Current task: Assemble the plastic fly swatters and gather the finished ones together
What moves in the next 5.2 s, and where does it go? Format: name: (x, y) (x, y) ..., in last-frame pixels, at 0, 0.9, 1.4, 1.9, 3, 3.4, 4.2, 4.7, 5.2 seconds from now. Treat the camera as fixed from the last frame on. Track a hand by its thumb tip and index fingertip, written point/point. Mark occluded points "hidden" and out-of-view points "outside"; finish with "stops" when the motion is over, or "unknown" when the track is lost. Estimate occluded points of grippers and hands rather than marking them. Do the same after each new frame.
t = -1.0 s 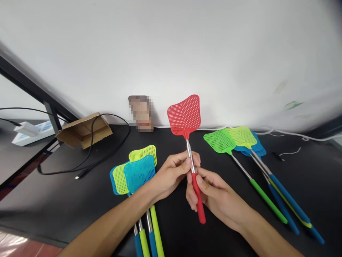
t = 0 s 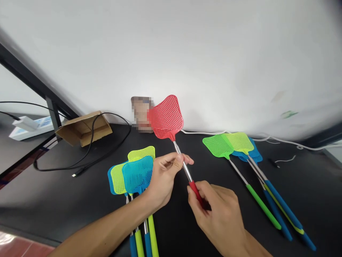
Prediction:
red fly swatter head: (166, 118) (139, 98) (203, 133) (215, 147) (226, 149) (227, 148) (229, 156) (209, 147) (252, 139)
red handle grip: (198, 195) (204, 181) (214, 190) stops
telescopic metal rod: (183, 161) (167, 155) (184, 182) (184, 200) (188, 175) (197, 178) (184, 222) (180, 197) (186, 206)
left hand: (185, 154)/(192, 162) (160, 135)/(166, 146) (195, 162)/(198, 160) (204, 172)/(201, 185) (196, 169)/(193, 183) (207, 179)/(203, 194) (210, 194)/(203, 206) (201, 173)/(200, 187) (209, 181)/(204, 198)
right hand: (192, 190)/(197, 203) (201, 177)/(206, 185) (201, 166)/(203, 166) (214, 158)/(212, 169) (214, 171)/(207, 168) (221, 160)/(216, 167) (225, 164)/(221, 172) (222, 164)/(209, 167) (249, 143)/(244, 151)

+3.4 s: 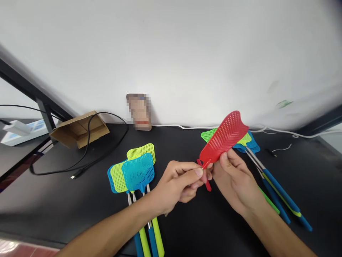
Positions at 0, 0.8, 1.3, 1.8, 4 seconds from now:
red fly swatter head: (224, 137) (237, 143) (215, 136) (253, 127) (197, 156)
telescopic metal rod: (197, 171) (186, 214) (180, 191) (187, 199) (183, 178)
left hand: (206, 170)/(203, 186) (210, 184)/(204, 197) (200, 165)/(200, 179) (208, 173)/(205, 189) (183, 160)/(181, 159)
right hand: (219, 151)/(214, 159) (224, 155)/(220, 163) (221, 155)/(207, 159) (246, 133)/(242, 141) (254, 179)/(240, 186)

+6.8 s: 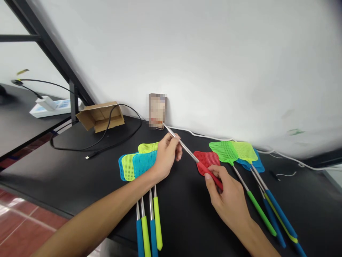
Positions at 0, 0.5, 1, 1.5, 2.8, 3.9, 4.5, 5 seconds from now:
red fly swatter head: (207, 161) (207, 161) (207, 161) (207, 161) (231, 144) (204, 160) stops
red handle grip: (211, 176) (214, 174) (212, 176) (210, 178) (176, 191) (173, 194) stops
telescopic metal rod: (181, 143) (188, 144) (189, 150) (191, 151) (205, 162) (208, 174) (220, 172) (207, 175)
left hand: (180, 137)/(179, 141) (192, 141)/(190, 149) (200, 151)/(198, 159) (203, 155)/(199, 161) (203, 164)/(206, 175) (211, 172)/(207, 183) (211, 176)/(210, 188) (212, 173)/(208, 185)
right hand: (208, 176)/(207, 171) (208, 175)/(210, 166) (208, 175)/(208, 172) (208, 177)/(206, 178) (235, 156)/(233, 160) (216, 166)/(212, 170) (251, 155)/(249, 160) (215, 168)/(212, 176)

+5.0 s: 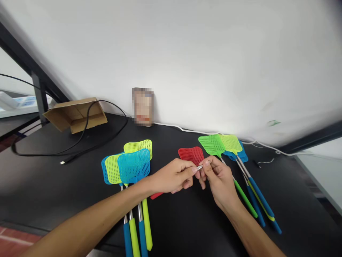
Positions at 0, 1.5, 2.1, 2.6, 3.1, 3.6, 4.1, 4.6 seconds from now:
red fly swatter head: (191, 156) (193, 155) (227, 140) (225, 140) (227, 140) (228, 141) (227, 143) (220, 144)
red handle grip: (159, 194) (162, 184) (165, 189) (165, 188) (167, 187) (164, 187) (163, 185) (160, 189)
telescopic metal rod: (194, 171) (179, 156) (193, 162) (194, 164) (194, 167) (192, 168) (192, 168) (190, 165)
left hand: (199, 168)/(196, 180) (185, 148)/(185, 156) (197, 162)/(198, 167) (198, 165)/(198, 169) (196, 163)/(202, 176) (196, 163)/(203, 179) (197, 166)/(200, 181) (198, 164)/(198, 176)
right hand: (202, 162)/(200, 171) (186, 165)/(197, 159) (225, 148)/(221, 156) (222, 151)/(215, 159) (221, 154)/(217, 163) (220, 155)/(216, 165) (218, 158)/(214, 170) (211, 160)/(209, 174)

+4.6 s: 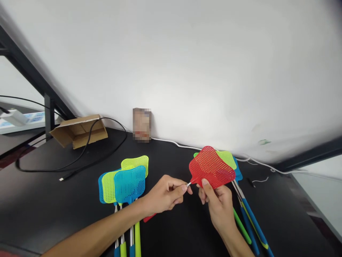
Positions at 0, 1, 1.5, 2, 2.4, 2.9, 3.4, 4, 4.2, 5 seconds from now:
red fly swatter head: (211, 168) (212, 168) (221, 173) (184, 145) (198, 146) (216, 164) (214, 162) stops
red handle grip: (152, 216) (158, 208) (159, 217) (177, 220) (226, 215) (243, 212) (248, 225) stops
telescopic metal rod: (182, 189) (181, 187) (183, 196) (179, 181) (213, 185) (231, 191) (228, 189) stops
blue fly swatter head: (130, 184) (130, 184) (130, 184) (130, 184) (130, 184) (130, 184) (130, 170) (160, 156) (161, 157) (153, 156)
blue handle grip: (132, 251) (132, 251) (132, 251) (132, 251) (132, 251) (132, 251) outside (182, 217) (176, 233) (170, 227)
telescopic metal rod: (132, 230) (132, 230) (132, 230) (132, 230) (132, 230) (132, 230) (132, 215) (174, 191) (171, 193) (167, 198)
left hand: (190, 187)/(191, 198) (189, 181)/(190, 192) (191, 190)/(189, 206) (184, 175)/(187, 183) (163, 194)/(165, 196) (139, 223)/(128, 240) (139, 209)/(126, 234) (180, 193)/(177, 197) (176, 197)/(175, 205) (171, 198)/(173, 207)
right hand: (204, 182)/(202, 196) (194, 181)/(188, 177) (202, 184)/(200, 195) (184, 189)/(183, 178) (217, 207)/(218, 195) (240, 206)/(243, 206) (181, 227)/(180, 225) (180, 214)/(173, 214) (175, 214)/(166, 221) (171, 230)/(164, 218)

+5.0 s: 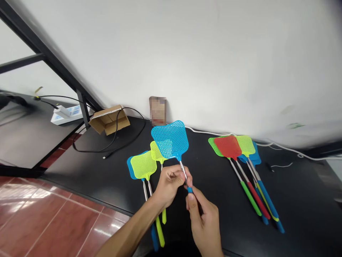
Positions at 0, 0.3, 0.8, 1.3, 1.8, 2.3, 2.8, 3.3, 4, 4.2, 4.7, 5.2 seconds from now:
blue fly swatter head: (170, 140) (130, 117) (173, 119) (197, 128) (208, 142) (213, 145) (216, 147) (257, 141) (210, 153) (207, 154) stops
blue handle grip: (191, 193) (179, 170) (193, 181) (212, 175) (206, 172) (206, 172) (206, 172) (206, 172) (206, 172) (206, 172) (206, 172) (200, 171)
telescopic metal rod: (184, 173) (156, 144) (184, 155) (191, 170) (193, 183) (186, 181) (187, 187) (189, 185) (188, 169) (189, 168) (199, 168) (196, 169)
left hand: (188, 174)/(190, 180) (154, 135)/(156, 139) (187, 145)/(189, 150) (197, 155)/(198, 154) (203, 167)/(203, 165) (202, 162)/(203, 171) (205, 167)/(202, 175) (196, 160)/(197, 166) (189, 155)/(189, 150) (189, 155)/(189, 150) (188, 153)/(189, 151) (193, 163)/(190, 170)
right hand: (189, 196)/(183, 188) (203, 206)/(196, 199) (190, 178)/(182, 178) (210, 178)/(210, 170) (205, 170)/(201, 164) (207, 156)/(207, 165) (212, 157)/(209, 168) (252, 150)/(253, 158) (213, 158)/(220, 157) (213, 158)/(220, 155) (208, 160)/(213, 167) (196, 176)/(205, 176)

